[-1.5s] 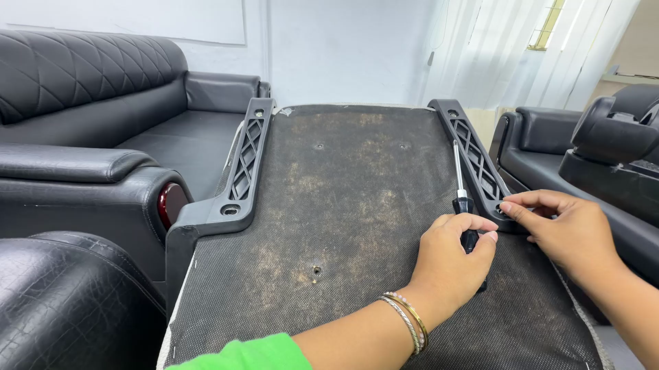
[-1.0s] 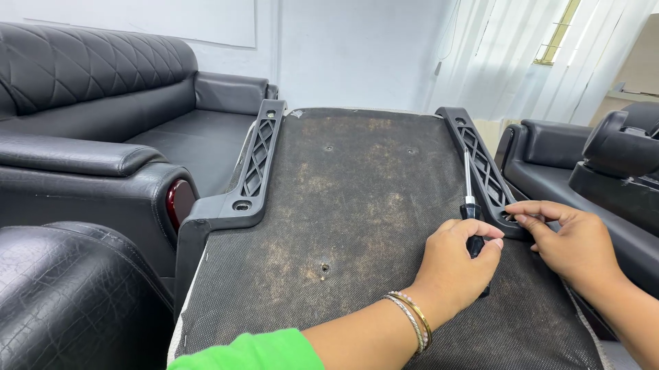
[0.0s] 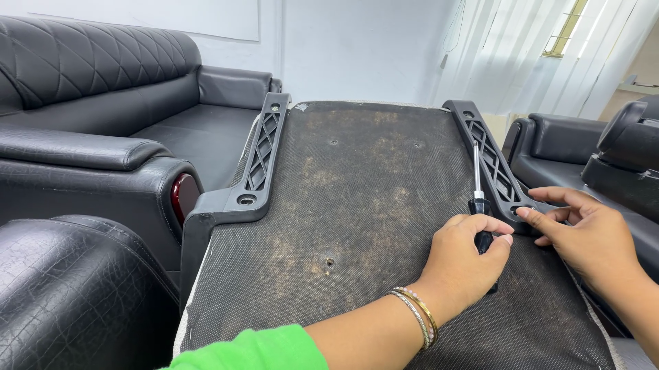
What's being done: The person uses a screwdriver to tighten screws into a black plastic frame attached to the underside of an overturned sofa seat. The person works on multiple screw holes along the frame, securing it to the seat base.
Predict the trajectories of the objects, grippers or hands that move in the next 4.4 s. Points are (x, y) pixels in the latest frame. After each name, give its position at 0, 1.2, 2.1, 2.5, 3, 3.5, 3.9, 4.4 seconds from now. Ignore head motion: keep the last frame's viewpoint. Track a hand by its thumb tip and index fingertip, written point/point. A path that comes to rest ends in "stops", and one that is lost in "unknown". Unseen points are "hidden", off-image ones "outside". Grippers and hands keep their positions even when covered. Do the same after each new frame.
right hand: (521, 215)/(532, 197) (534, 216)/(531, 203) stops

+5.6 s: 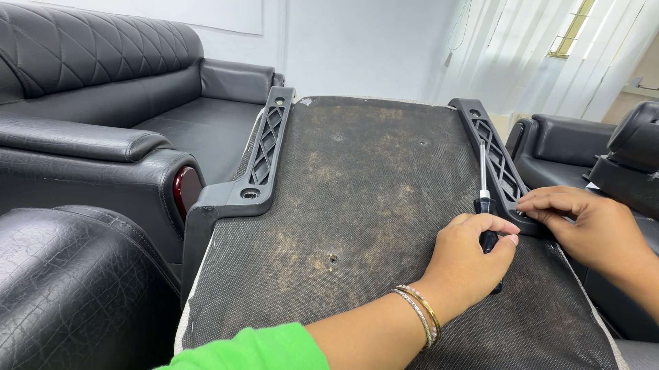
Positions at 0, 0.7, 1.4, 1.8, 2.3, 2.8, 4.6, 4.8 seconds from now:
black-handled screwdriver: (486, 209) (484, 207) (485, 206) (485, 207) (485, 208) (484, 207) hidden (632, 169)
left hand: (513, 241)/(514, 233) (513, 239)/(513, 232) (513, 239)/(514, 231) (513, 239)/(513, 231) (513, 239)/(514, 231) (513, 239)/(514, 232) (517, 238)/(521, 215) (514, 238)/(519, 217)
right hand: (532, 215)/(524, 204) (540, 215)/(531, 205) (536, 209)/(544, 201) (540, 213)/(528, 201) (537, 213)/(545, 198) (540, 216)/(535, 195) unknown

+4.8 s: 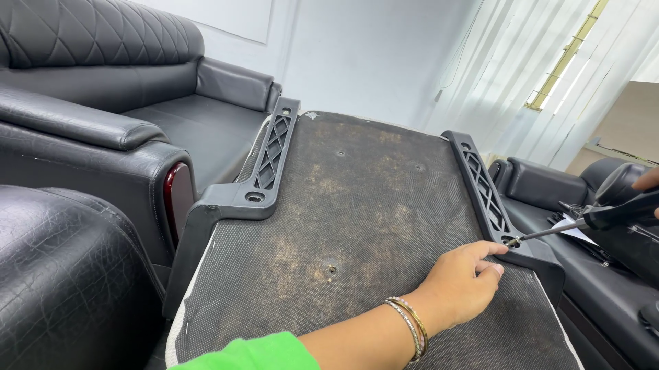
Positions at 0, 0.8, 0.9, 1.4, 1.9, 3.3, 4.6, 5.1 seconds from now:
black-handled screwdriver: (601, 218) (583, 202) (582, 201) (574, 192) (569, 190) (535, 199) (592, 187) (589, 191)
small metal screw: (513, 243) (502, 238) (505, 237) (502, 232) (502, 234) hidden (534, 228) (532, 231)
black chair base with casters: (630, 230) (630, 230) (630, 230) (630, 230) (630, 230) (640, 231) outside outside
left hand: (498, 269)/(503, 250) (507, 263)/(501, 235) (506, 254)/(503, 236) (504, 245)/(501, 237) (501, 245)/(500, 238) (523, 237)/(511, 238) (507, 246)/(505, 239) (505, 247)/(506, 239)
right hand: (627, 211)/(621, 189) (621, 203)/(603, 175) (623, 203)/(602, 176) (611, 193)/(591, 169) (596, 181)/(597, 169) (623, 265)/outside (611, 175)/outside (631, 168)/outside

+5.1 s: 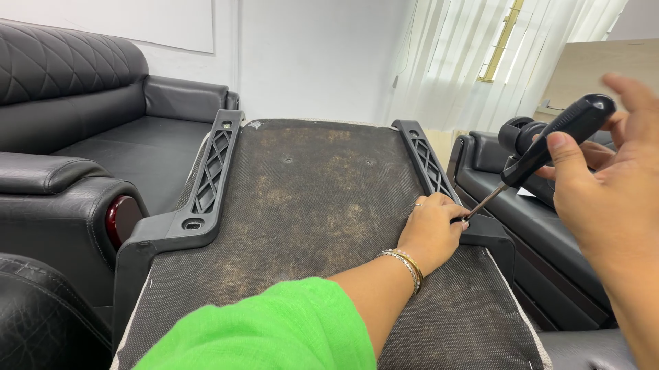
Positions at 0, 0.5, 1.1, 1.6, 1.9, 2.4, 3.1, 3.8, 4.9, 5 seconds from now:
right hand: (557, 139)/(605, 91) (560, 126)/(594, 92) (570, 133)/(604, 100) (571, 129)/(604, 96) (533, 130)/(593, 93) (533, 130)/(588, 93) (541, 132)/(579, 79) (543, 131)/(592, 90) (553, 126)/(596, 89) (541, 127)/(597, 89)

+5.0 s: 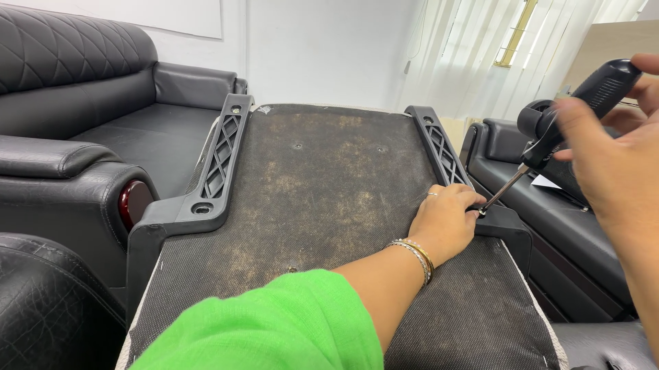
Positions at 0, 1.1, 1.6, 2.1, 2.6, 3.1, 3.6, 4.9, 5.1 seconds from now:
right hand: (564, 110)/(628, 68) (567, 115)/(622, 73) (581, 110)/(625, 63) (576, 119)/(635, 68) (563, 115)/(610, 53) (569, 115)/(629, 73) (571, 114)/(628, 75) (597, 101)/(632, 49) (566, 105)/(616, 54)

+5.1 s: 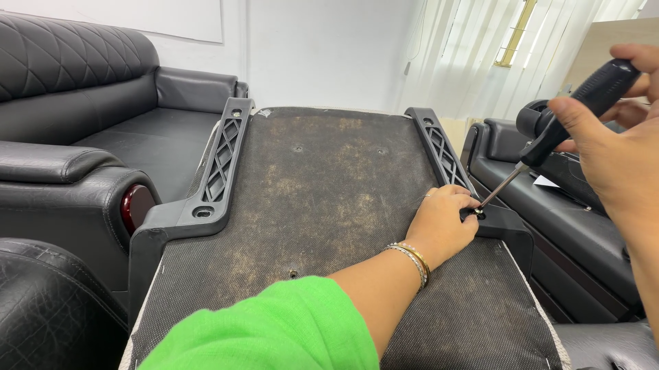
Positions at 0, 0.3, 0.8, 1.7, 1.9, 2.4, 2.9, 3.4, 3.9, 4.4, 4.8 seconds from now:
right hand: (565, 105)/(615, 53) (597, 102)/(630, 54) (597, 98)/(621, 53) (571, 105)/(631, 74) (567, 108)/(623, 64) (567, 105)/(628, 66) (584, 102)/(609, 60) (572, 96)/(595, 50) (588, 99)/(620, 60) (567, 105)/(615, 67) (579, 94)/(619, 68)

